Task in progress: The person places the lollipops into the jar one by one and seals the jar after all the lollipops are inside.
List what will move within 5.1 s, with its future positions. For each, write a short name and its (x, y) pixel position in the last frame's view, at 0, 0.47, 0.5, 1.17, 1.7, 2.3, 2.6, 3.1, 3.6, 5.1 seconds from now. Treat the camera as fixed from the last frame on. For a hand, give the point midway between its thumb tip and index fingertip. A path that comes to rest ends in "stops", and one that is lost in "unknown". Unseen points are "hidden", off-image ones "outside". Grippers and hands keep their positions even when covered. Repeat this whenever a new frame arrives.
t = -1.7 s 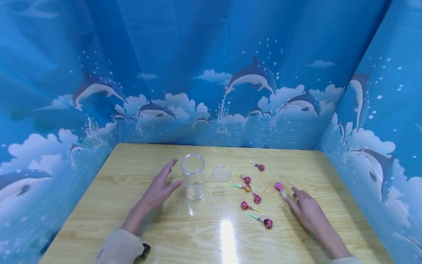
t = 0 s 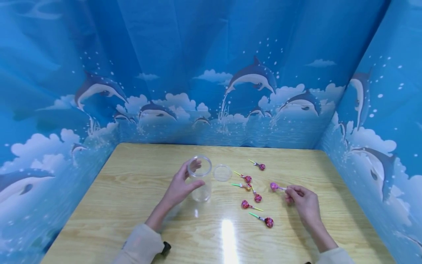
pink lollipop with white stick: (275, 187) (268, 176) (268, 176) (249, 164) (229, 159) (211, 159) (204, 161) (199, 167) (204, 171) (208, 191)
right hand: (288, 189) (282, 179) (281, 178) (264, 164) (245, 158) (227, 156) (219, 156) (207, 159) (203, 160) (236, 161)

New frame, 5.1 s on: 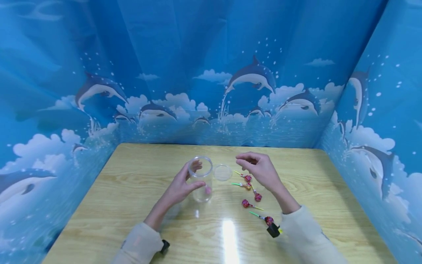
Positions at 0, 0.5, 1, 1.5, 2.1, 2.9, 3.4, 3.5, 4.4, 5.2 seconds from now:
red lollipop with yellow stick: (247, 204) (247, 204) (247, 204) (247, 204) (247, 204) (247, 205) (249, 205) (250, 206) (240, 173) (213, 162)
right hand: (236, 160) (258, 171) (269, 187) (266, 203) (262, 210) (261, 211) (264, 206) (264, 206) (256, 173) (229, 160)

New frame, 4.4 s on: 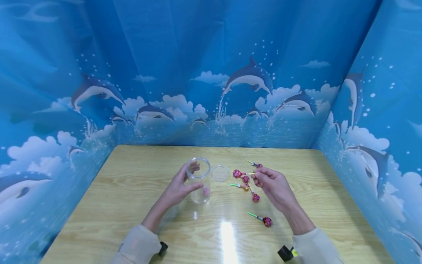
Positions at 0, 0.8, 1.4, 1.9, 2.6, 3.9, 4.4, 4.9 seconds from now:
red lollipop with yellow stick: (238, 174) (210, 163) (202, 161) (201, 165) (205, 170) (205, 198) stops
right hand: (254, 174) (227, 161) (217, 154) (209, 153) (204, 156) (254, 167) (266, 175) (266, 182)

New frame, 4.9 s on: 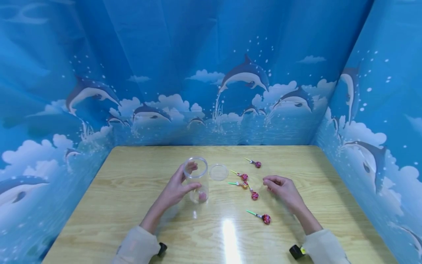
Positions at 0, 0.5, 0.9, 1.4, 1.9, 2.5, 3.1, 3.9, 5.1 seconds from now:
red lollipop with yellow stick: (255, 195) (255, 195) (255, 196) (254, 198) (255, 198) (255, 198) (253, 193) (249, 174) (212, 159)
right hand: (264, 180) (258, 189) (257, 193) (258, 196) (264, 191) (260, 192) (263, 192) (261, 176) (227, 158)

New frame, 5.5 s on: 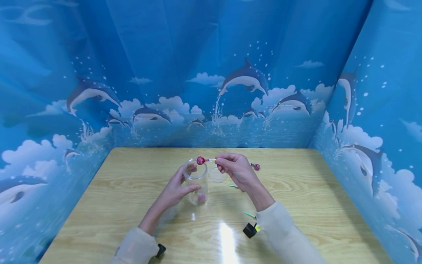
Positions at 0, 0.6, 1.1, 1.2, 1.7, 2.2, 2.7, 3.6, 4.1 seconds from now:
red lollipop with yellow stick: (201, 161) (196, 164) (198, 168) (198, 168) (202, 192) hidden hidden hidden hidden
dark red lollipop with green stick: (251, 216) (251, 216) (251, 216) (251, 216) (251, 216) (251, 216) (251, 216) (251, 216) (262, 225)
right hand: (216, 159) (207, 156) (197, 156) (196, 157) (200, 153) (240, 158) (261, 175) (268, 209) (267, 216)

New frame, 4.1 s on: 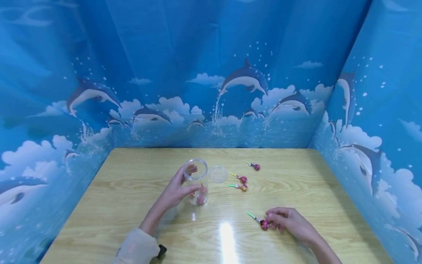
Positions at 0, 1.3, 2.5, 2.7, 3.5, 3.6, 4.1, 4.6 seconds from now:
dark red lollipop with green stick: (264, 224) (262, 231) (249, 211) (249, 205) (233, 168) (227, 166) (208, 162) (198, 162)
right hand: (267, 216) (250, 216) (256, 210) (258, 205) (248, 175) (243, 172) (220, 163) (209, 162)

